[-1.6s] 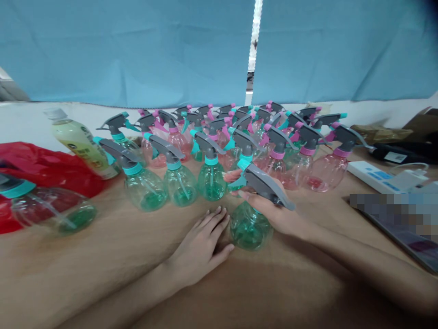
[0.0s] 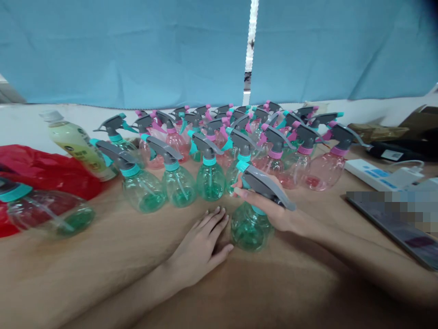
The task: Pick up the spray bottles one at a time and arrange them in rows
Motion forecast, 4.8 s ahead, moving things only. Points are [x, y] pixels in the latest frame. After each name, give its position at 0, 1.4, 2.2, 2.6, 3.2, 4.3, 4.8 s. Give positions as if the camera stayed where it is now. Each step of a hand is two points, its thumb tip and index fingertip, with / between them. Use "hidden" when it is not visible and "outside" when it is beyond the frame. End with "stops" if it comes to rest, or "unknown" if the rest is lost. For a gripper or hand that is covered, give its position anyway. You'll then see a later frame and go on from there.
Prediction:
green spray bottle with grey and teal trigger: [254, 216] [252, 215] [252, 215] [253, 215] [252, 215] [253, 215] [188, 242]
left hand: [232, 247]/[229, 218] [232, 247]/[229, 219] [232, 246]/[230, 218] [231, 246]/[229, 218] [231, 245]/[229, 218] [228, 248]/[230, 213] [190, 275]/[176, 228]
right hand: [237, 192]/[239, 195] [237, 196]/[227, 178] [237, 195]/[229, 183] [237, 195]/[232, 187] [235, 193]/[238, 191] [234, 197]/[226, 178] [159, 226]/[155, 200]

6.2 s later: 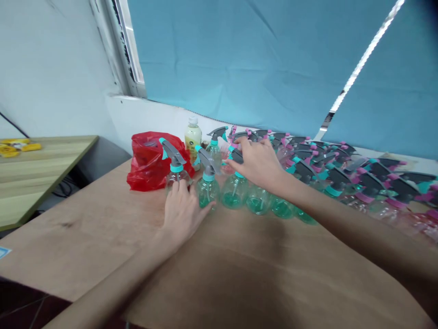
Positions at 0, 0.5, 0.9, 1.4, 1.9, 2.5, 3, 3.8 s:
green spray bottle with grey and teal trigger: [235, 185] [235, 185] [235, 190] [248, 219] [299, 244] [349, 253] [354, 245] [351, 244]
left hand: [211, 201]/[196, 184] [211, 194]/[195, 176] [214, 195]/[197, 175] [253, 243]/[236, 203] [321, 277]/[302, 228] [373, 285]/[355, 236] [325, 265]/[318, 225] [312, 258]/[308, 231]
right hand: [228, 160]/[237, 145] [231, 159]/[234, 147] [231, 163]/[232, 153] [249, 188]/[247, 174] [374, 255]/[330, 201] [403, 234]/[376, 216] [375, 218]/[359, 209] [374, 210]/[360, 218]

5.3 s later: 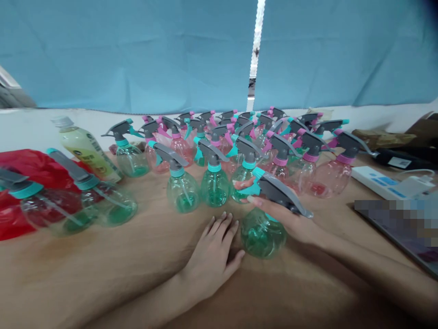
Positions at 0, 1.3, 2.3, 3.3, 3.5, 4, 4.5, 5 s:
right hand: [251, 202]/[240, 185] [251, 196]/[249, 199] [254, 198]/[243, 189] [254, 198]/[243, 192] [254, 197]/[244, 191] [253, 194]/[252, 200] [256, 194]/[254, 202] [254, 200]/[245, 191]

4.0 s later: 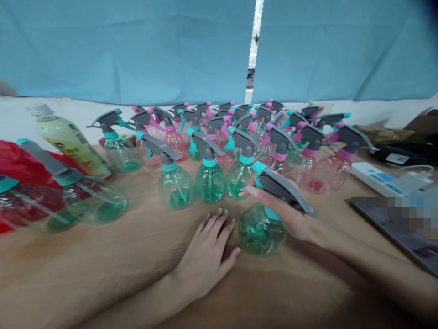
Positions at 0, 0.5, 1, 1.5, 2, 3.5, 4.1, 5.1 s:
right hand: [250, 191]/[248, 196] [253, 190]/[251, 199] [250, 196]/[242, 187] stops

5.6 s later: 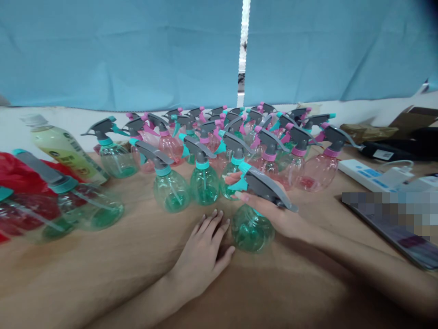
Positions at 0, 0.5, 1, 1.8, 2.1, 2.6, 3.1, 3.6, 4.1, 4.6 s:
green spray bottle with grey and teal trigger: [255, 221] [255, 221] [255, 221] [255, 220] [257, 221] [242, 223] [167, 250] [123, 238] [126, 205] [127, 200]
left hand: [232, 248]/[229, 225] [231, 248]/[229, 223] [231, 247]/[229, 226] [230, 245]/[229, 225] [235, 248]/[235, 218] [252, 255]/[233, 212] [186, 273]/[160, 232] [134, 267]/[104, 228] [120, 266]/[110, 237] [124, 268]/[115, 238]
right hand: [239, 195]/[229, 179] [239, 195]/[231, 184] [237, 197]/[233, 190] [240, 195]/[236, 186] [240, 194]/[238, 189] [226, 198]/[224, 185] [105, 250]/[121, 215] [82, 241]/[100, 221] [105, 201]/[116, 189] [107, 196]/[119, 183]

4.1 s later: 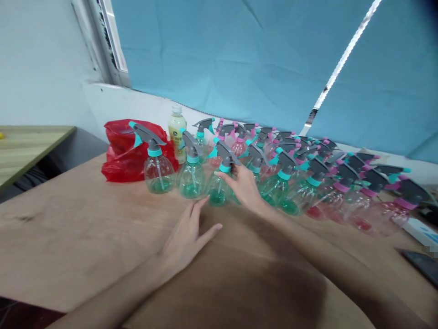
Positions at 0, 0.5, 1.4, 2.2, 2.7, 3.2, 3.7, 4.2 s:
green spray bottle with grey and teal trigger: [252, 175] [252, 175] [252, 175] [248, 181] [263, 210] [304, 232] [334, 234] [340, 227]
left hand: [217, 223]/[209, 199] [217, 225]/[210, 202] [216, 216]/[214, 202] [233, 221]/[231, 209] [272, 231]/[251, 197] [319, 255]/[298, 214] [354, 266]/[324, 217] [315, 258]/[303, 215]
right hand: [217, 172]/[220, 166] [215, 169]/[219, 163] [267, 175]/[265, 168] [251, 155]/[252, 154] [275, 181]/[275, 181] [353, 241]/[329, 193] [361, 210]/[341, 198] [343, 203]/[333, 195]

